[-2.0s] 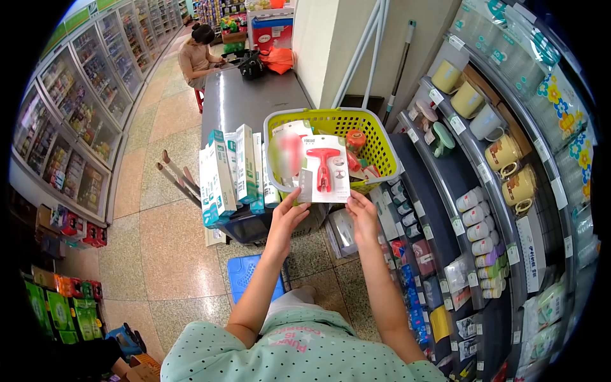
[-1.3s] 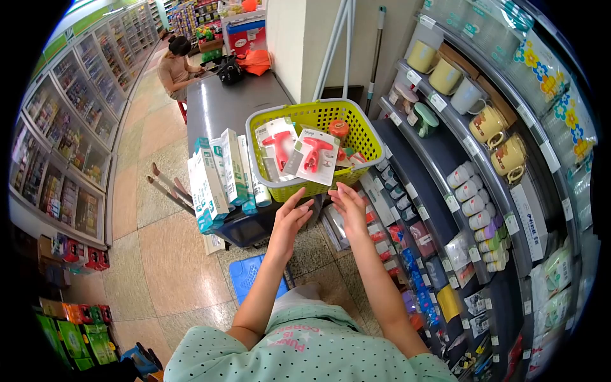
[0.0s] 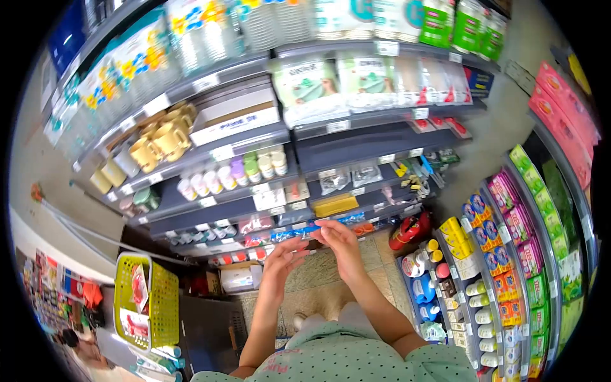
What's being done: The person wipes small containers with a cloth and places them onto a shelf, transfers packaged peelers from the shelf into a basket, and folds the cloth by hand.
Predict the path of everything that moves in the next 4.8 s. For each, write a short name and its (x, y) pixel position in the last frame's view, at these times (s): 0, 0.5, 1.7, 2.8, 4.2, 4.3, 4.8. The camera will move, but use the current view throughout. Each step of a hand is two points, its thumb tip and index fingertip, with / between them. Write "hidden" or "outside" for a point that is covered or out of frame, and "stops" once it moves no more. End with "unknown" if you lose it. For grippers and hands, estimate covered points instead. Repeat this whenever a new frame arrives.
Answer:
red peeler in white card package: (421, 124) (421, 124) hidden hidden (433, 140) (434, 141) (434, 149)
left hand: (288, 253)/(299, 239) (407, 224)/(410, 217) (410, 126)/(412, 130) (406, 124)/(411, 130) (421, 154)/(420, 155) (420, 155)/(419, 156) (416, 172)/(417, 173)
right hand: (324, 229)/(317, 224) (434, 208)/(428, 203) (438, 135)/(441, 130) (438, 126)/(437, 125) (448, 158)/(447, 157) (449, 159)/(447, 158) (448, 182)/(445, 181)

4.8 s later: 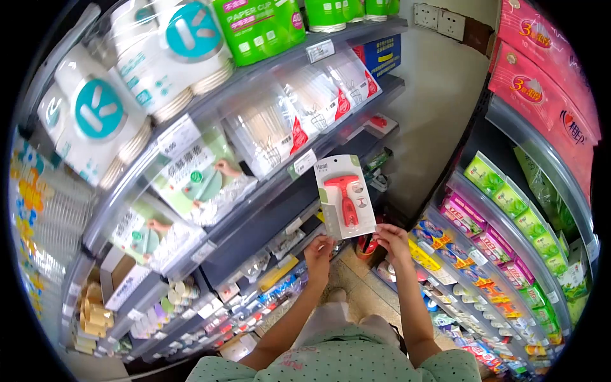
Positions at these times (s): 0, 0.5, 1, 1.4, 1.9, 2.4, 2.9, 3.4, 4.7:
red peeler in white card package: (345, 196) (350, 269) (308, 333) (247, 371) outside outside outside stops
left hand: (330, 240)/(332, 240) (341, 320)/(343, 320) (321, 378)/(321, 375) outside outside outside outside outside outside
right hand: (379, 229)/(376, 226) (392, 296)/(388, 290) (368, 344)/(362, 337) (313, 378)/(307, 372) outside outside outside outside outside

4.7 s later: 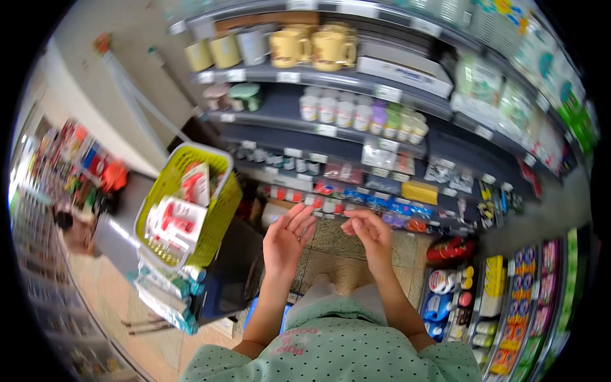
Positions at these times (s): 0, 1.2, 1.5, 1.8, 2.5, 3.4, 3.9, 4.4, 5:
red peeler in white card package: (528, 172) (528, 172) (528, 172) (528, 172) hidden hidden hidden (534, 185) (532, 215)
left hand: (281, 216)/(301, 204) (507, 247)/(506, 247) (519, 244)/(519, 246) (526, 224)/(525, 225) (523, 193)/(525, 182) (524, 190)/(523, 179) (527, 189)/(524, 179) (525, 186)/(524, 180) (518, 220)/(517, 215)
right hand: (354, 221)/(346, 214) (527, 254)/(526, 248) (534, 251)/(533, 246) (536, 230)/(536, 226) (534, 192)/(534, 188) (528, 182)/(525, 184) (531, 184)/(529, 186) (537, 200)/(536, 200) (533, 240)/(534, 237)

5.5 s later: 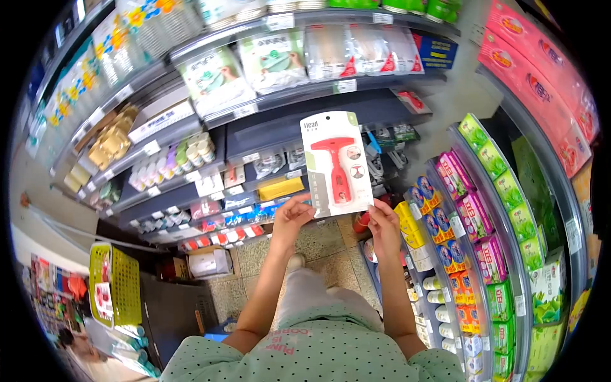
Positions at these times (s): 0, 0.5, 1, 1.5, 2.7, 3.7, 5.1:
red peeler in white card package: (337, 163) (238, 183) (150, 218) (109, 259) (106, 265) (102, 258) (102, 258)
left hand: (312, 212)/(311, 197) (232, 245)/(226, 229) (152, 272)/(147, 259) (118, 298)/(114, 290) (107, 278)/(109, 278) (116, 245)/(116, 239) (363, 198)/(369, 193)
right hand: (370, 208)/(370, 200) (291, 226)/(288, 217) (191, 245)/(189, 237) (132, 267)/(132, 262) (125, 267)/(125, 264) (140, 249)/(140, 244) (386, 217)/(385, 207)

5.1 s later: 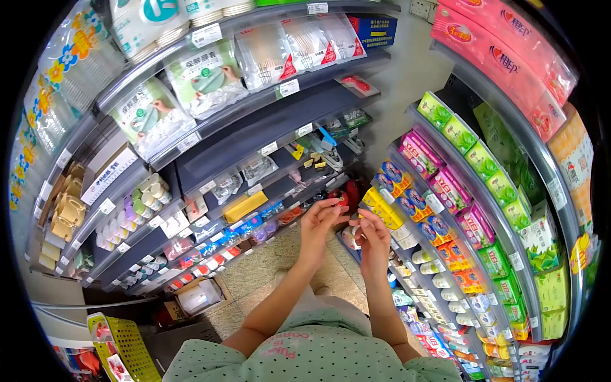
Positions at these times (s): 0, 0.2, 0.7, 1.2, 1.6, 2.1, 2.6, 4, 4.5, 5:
red peeler in white card package: (358, 86) (358, 86) (358, 86) (368, 89) (370, 89) (362, 85) (341, 99) (271, 192) (149, 255) (98, 317)
left hand: (336, 209)/(340, 201) (338, 186)/(341, 181) (331, 122)/(334, 121) (328, 113)/(331, 115) (328, 110)/(331, 111) (324, 107)/(327, 110) (336, 119)/(336, 117) (272, 244)/(272, 239) (174, 295)/(172, 286) (132, 343)/(126, 336)
right hand: (364, 222)/(360, 211) (363, 198)/(359, 189) (354, 112)/(356, 108) (365, 93)/(372, 87) (365, 92)/(370, 88) (362, 87)/(368, 85) (350, 116)/(357, 115) (325, 219)/(323, 216) (209, 264)/(208, 260) (139, 314)/(137, 311)

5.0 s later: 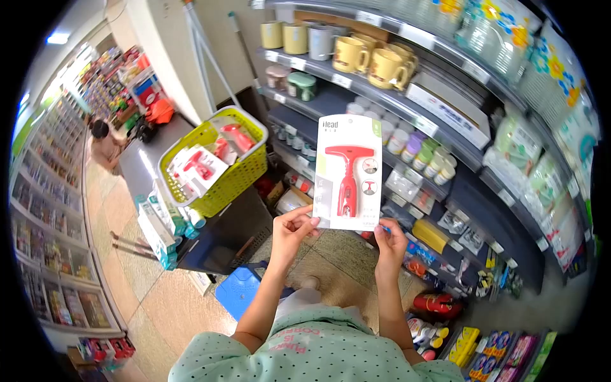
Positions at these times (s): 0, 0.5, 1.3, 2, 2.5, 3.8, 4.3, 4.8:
red peeler in white card package: (347, 172) (251, 160) (220, 157) (218, 156) (214, 152) (213, 145) stops
left hand: (317, 222)/(316, 207) (239, 209)/(235, 195) (216, 181)/(215, 179) (212, 180)/(216, 178) (208, 174)/(212, 172) (350, 199)/(361, 196) (344, 200)/(354, 199) (299, 172)/(305, 168)
right hand: (375, 227)/(375, 223) (287, 187)/(286, 183) (266, 205)/(266, 198) (266, 217)/(266, 209) (258, 219)/(258, 214) (364, 234)/(365, 226) (357, 227)/(356, 220) (319, 187)/(315, 183)

